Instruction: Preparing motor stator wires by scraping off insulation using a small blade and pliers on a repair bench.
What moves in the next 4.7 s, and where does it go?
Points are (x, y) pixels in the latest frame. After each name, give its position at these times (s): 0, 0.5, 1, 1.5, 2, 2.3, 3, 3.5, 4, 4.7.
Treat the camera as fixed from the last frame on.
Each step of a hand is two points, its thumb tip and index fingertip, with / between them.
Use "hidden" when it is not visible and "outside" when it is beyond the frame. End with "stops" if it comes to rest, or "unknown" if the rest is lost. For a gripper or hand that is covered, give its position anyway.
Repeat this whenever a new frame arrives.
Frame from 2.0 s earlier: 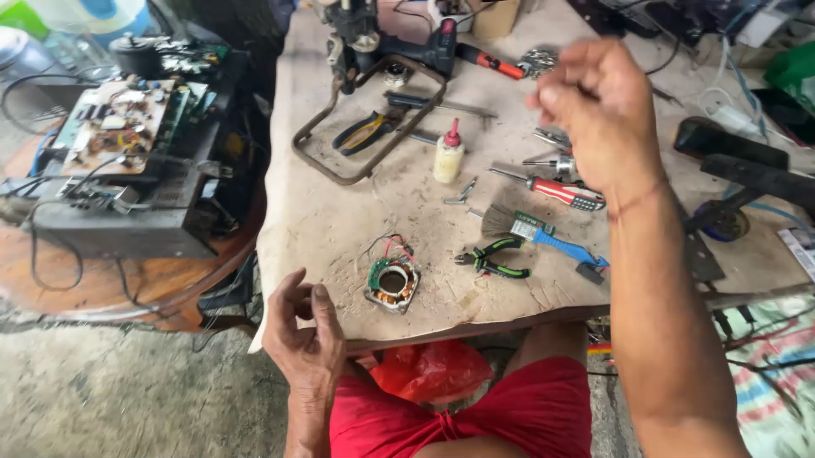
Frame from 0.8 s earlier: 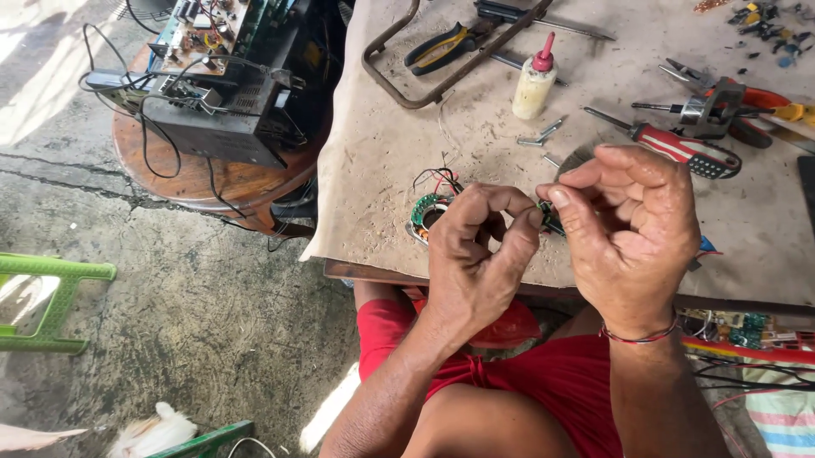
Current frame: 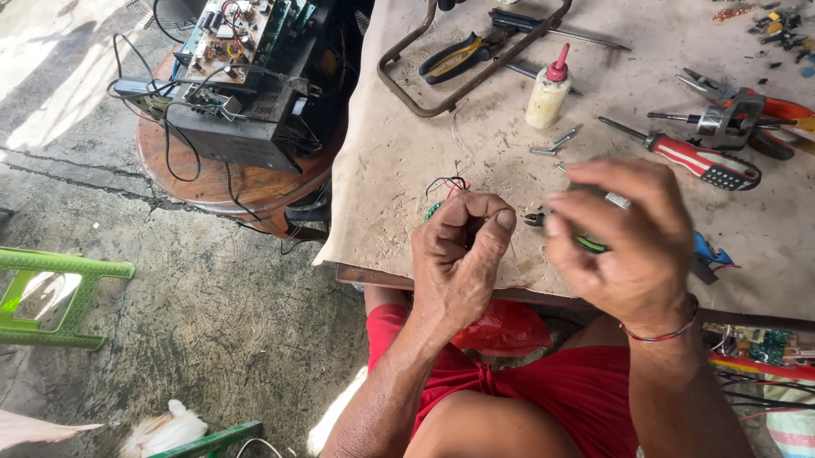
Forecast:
thin copper wire: (520, 214) (514, 248) (496, 238) (489, 248) (467, 242) (473, 242) (481, 235) (490, 246) (504, 252) (497, 258)
left hand: (505, 214)/(511, 226) (503, 254)/(504, 263) (478, 246)/(482, 260) (470, 249)/(475, 263) (421, 256)/(429, 256) (456, 244)/(456, 237) (469, 239)/(466, 239) (467, 247)/(475, 233) (460, 259)/(461, 240) (477, 263)/(477, 248)
right hand: (558, 206)/(556, 195) (531, 235)/(521, 247) (511, 238)/(510, 229) (505, 235)/(505, 242) (517, 225)/(499, 232) (492, 226)/(493, 237) (502, 229)/(497, 248) (519, 239)/(504, 249) (539, 230)/(525, 237) (537, 239)/(509, 243)

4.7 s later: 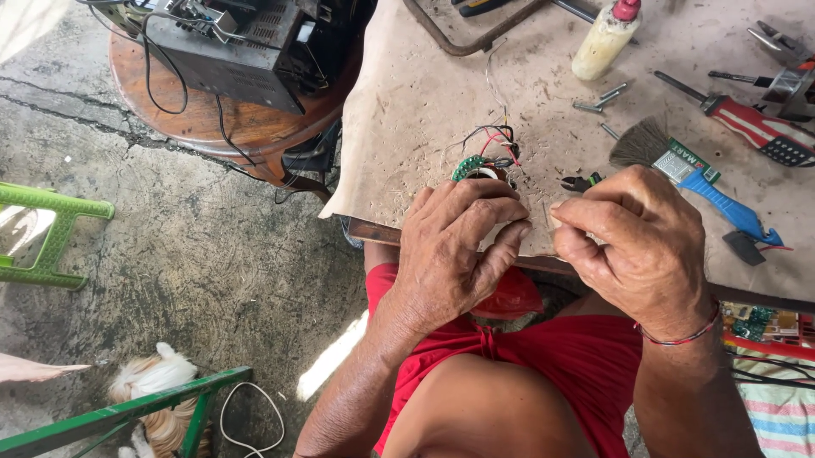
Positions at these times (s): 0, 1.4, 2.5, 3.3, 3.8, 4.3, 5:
thin copper wire: (541, 224) (539, 230) hidden hidden (450, 205) stops
orange-handled long-nose pliers: (787, 48) (787, 48) (787, 48) (787, 48) outside (806, 80) (806, 80)
left hand: (524, 228)/(524, 211) (533, 231)/(538, 230) (488, 222)/(488, 221) (455, 207)/(450, 199) (452, 204)/(447, 208) stops
right hand: (583, 206)/(555, 208) (553, 224)/(546, 230) (720, 230)/(735, 210) outside (801, 102)/(781, 51) outside outside

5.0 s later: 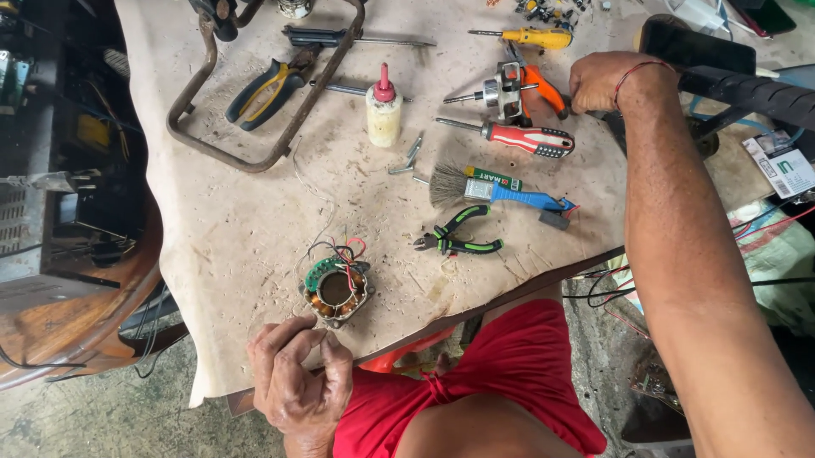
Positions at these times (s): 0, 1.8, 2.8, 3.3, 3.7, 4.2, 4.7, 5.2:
thin copper wire: (323, 329) (357, 345) (364, 350) stops
small flat steel blade: hidden hidden (353, 356) (358, 346) (356, 344) (356, 346) (357, 337) (354, 352)
left hand: (325, 332)/(320, 336) (357, 358)/(350, 361) (365, 358)/(361, 372) stops
right hand: (580, 109)/(585, 115) (512, 236)/(511, 249) (390, 340)/(375, 338) (388, 331)/(375, 327) (391, 330)/(371, 326) (393, 330)/(376, 325) (390, 326)/(379, 320) (390, 339)/(372, 334)

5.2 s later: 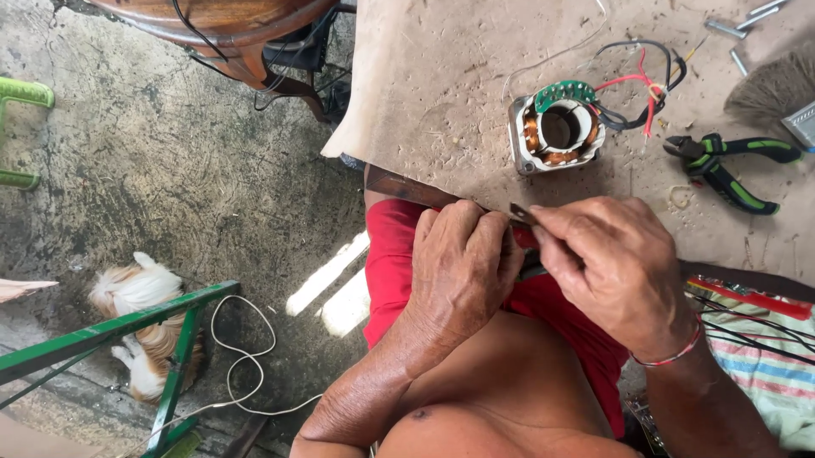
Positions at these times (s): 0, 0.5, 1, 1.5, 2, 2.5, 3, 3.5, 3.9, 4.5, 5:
thin copper wire: (512, 220) (512, 221) (516, 231) (561, 256) (544, 243) (543, 238) (543, 228) (518, 216) stops
small flat steel blade: (525, 215) (545, 189) (592, 220) (648, 224) (642, 218) (637, 209) (635, 223) (574, 235) (534, 220) (527, 218) (535, 206)
left hand: (507, 228)/(497, 238) (504, 227)/(498, 236) (509, 240)/(508, 237) (550, 264)/(542, 266) (524, 259)/(516, 267) (529, 239)/(521, 240) (524, 243)/(521, 241) (520, 224)/(504, 230) (507, 226)/(498, 233) (507, 229)/(493, 241) (504, 230)/(493, 239)
right hand: (544, 227)/(532, 209) (560, 201)/(558, 195) (603, 229)/(605, 221) (583, 256)/(590, 214) (566, 227)/(598, 211) (562, 221)/(587, 211) (570, 201)/(609, 198) (593, 247)/(590, 221) (552, 230)/(547, 216) (552, 227)/(541, 215) (555, 215)/(550, 204)

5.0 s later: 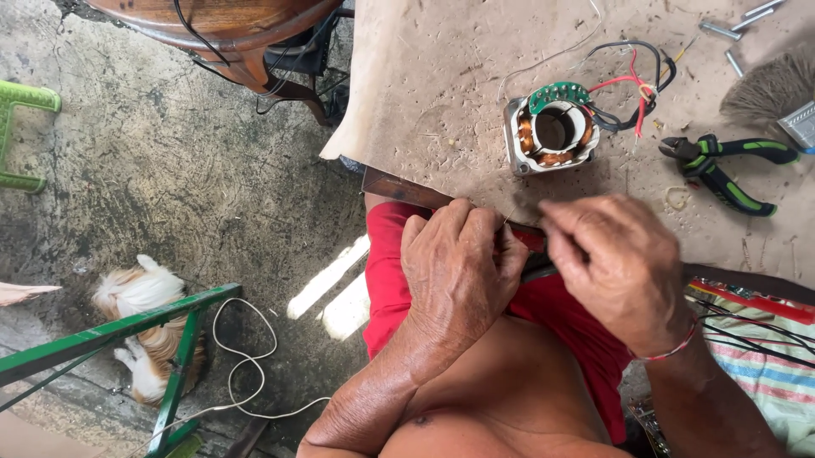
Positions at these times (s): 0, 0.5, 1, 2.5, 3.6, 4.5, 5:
thin copper wire: (507, 219) (507, 220) (511, 221) (513, 222) (513, 221) (519, 257) (523, 259)
small flat steel blade: (530, 207) (545, 208) (526, 223) (526, 220) (542, 200) (613, 189) (598, 181)
left hand: (499, 231)/(488, 241) (497, 230)/(491, 241) (503, 230)/(492, 242) (503, 231)/(494, 241) (506, 231)/(495, 240) (508, 264)/(503, 270) (519, 269)/(510, 278)
right hand: (549, 217)/(544, 206) (566, 219)/(563, 208) (549, 231)/(538, 221) (546, 228)/(539, 218) (555, 216)/(555, 207) (632, 191)/(628, 179) (529, 253)/(527, 253)

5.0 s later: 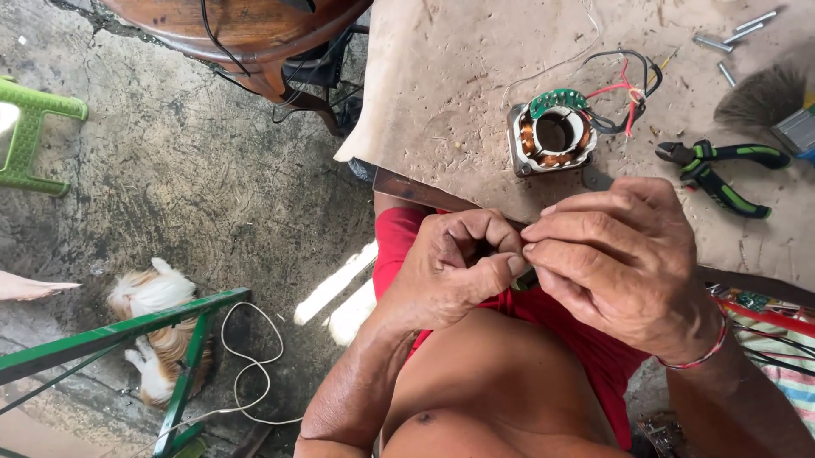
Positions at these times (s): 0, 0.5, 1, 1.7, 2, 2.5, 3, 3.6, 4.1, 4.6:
thin copper wire: (525, 252) (519, 231) (499, 223) (502, 217) stops
small flat steel blade: (599, 181) (599, 181) (606, 190) (530, 220) (516, 220) (526, 208) (530, 199) (529, 196) (519, 202) (525, 202)
left hand: (522, 262)/(512, 270) (504, 241)/(499, 248) (494, 225)/(488, 226) (498, 228)/(484, 233) (495, 226)/(482, 231) stops
right hand: (530, 246)/(528, 246) (582, 214)/(562, 231) (624, 209)/(622, 185) (548, 233)/(547, 224) (536, 230)/(530, 221) (542, 216)/(544, 214) (544, 210)/(546, 210) (546, 209)/(550, 209) (537, 215)/(538, 213) (540, 214)/(545, 215)

